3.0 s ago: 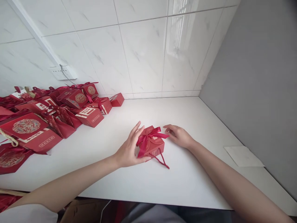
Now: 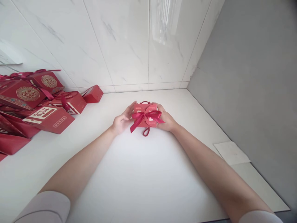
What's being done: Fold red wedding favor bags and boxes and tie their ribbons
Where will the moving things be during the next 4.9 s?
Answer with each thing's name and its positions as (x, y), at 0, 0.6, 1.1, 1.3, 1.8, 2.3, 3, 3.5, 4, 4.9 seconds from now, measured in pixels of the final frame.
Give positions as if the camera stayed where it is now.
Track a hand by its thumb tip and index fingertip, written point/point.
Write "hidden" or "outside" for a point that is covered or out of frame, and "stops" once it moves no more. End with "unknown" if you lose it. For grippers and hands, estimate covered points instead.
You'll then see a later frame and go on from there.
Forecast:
left hand: (134, 116)/(137, 104) (135, 115)/(132, 121) (140, 114)/(139, 111) (149, 122)/(148, 117) (140, 115)/(135, 105) (139, 116)/(143, 107) (138, 115)/(141, 108) (139, 116)/(142, 109) (134, 112)/(141, 110) (140, 115)/(141, 106)

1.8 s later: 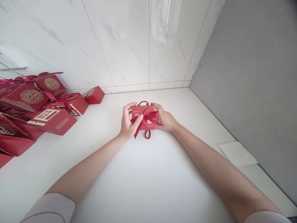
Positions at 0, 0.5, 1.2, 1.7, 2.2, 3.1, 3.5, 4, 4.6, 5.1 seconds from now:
red favor box with ribbon bow and cord handles: (144, 118) (147, 114) (149, 115) (150, 114) (145, 114) (149, 114) stops
left hand: (141, 116)/(136, 105) (140, 116)/(145, 107) (139, 115)/(143, 109) (140, 116)/(143, 109) (135, 112)/(143, 111) (141, 116)/(142, 106) stops
right hand: (149, 126)/(149, 104) (153, 114)/(146, 107) (153, 113)/(151, 107) (154, 114)/(150, 108) (158, 111)/(149, 107) (155, 115)/(153, 101) stops

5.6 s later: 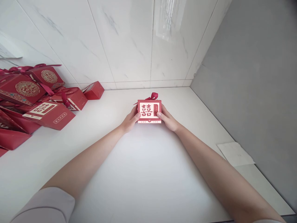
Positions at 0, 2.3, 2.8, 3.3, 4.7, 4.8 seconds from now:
red favor box with ribbon bow and cord handles: (149, 111) (144, 109) (149, 114) (146, 110) stops
left hand: (140, 112)/(142, 104) (129, 107)/(143, 111) (142, 115)/(140, 102) (136, 108)/(141, 104) stops
right hand: (156, 112)/(154, 99) (155, 112)/(145, 110) (153, 112)/(150, 101) (156, 110)/(152, 101) stops

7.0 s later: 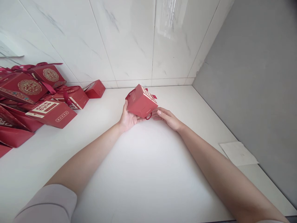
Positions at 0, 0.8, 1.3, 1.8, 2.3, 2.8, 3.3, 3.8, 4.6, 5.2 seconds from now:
red favor box with ribbon bow and cord handles: (141, 103) (144, 104) (145, 104) (145, 104) (150, 111) (153, 112) (158, 116) stops
left hand: (125, 99)/(144, 102) (129, 99)/(147, 102) (129, 100)/(147, 100) (131, 101)/(148, 102) (141, 117)/(150, 107) (150, 129)/(147, 109) (152, 132)/(152, 110) (153, 132)/(153, 112) (154, 134)/(153, 110) (154, 134)/(154, 112)
right hand: (157, 110)/(151, 112) (156, 110)/(149, 111) (153, 115)/(148, 111) (152, 116)/(148, 112) (152, 122)/(151, 114) (157, 108)/(152, 109) (160, 109)/(158, 110) stops

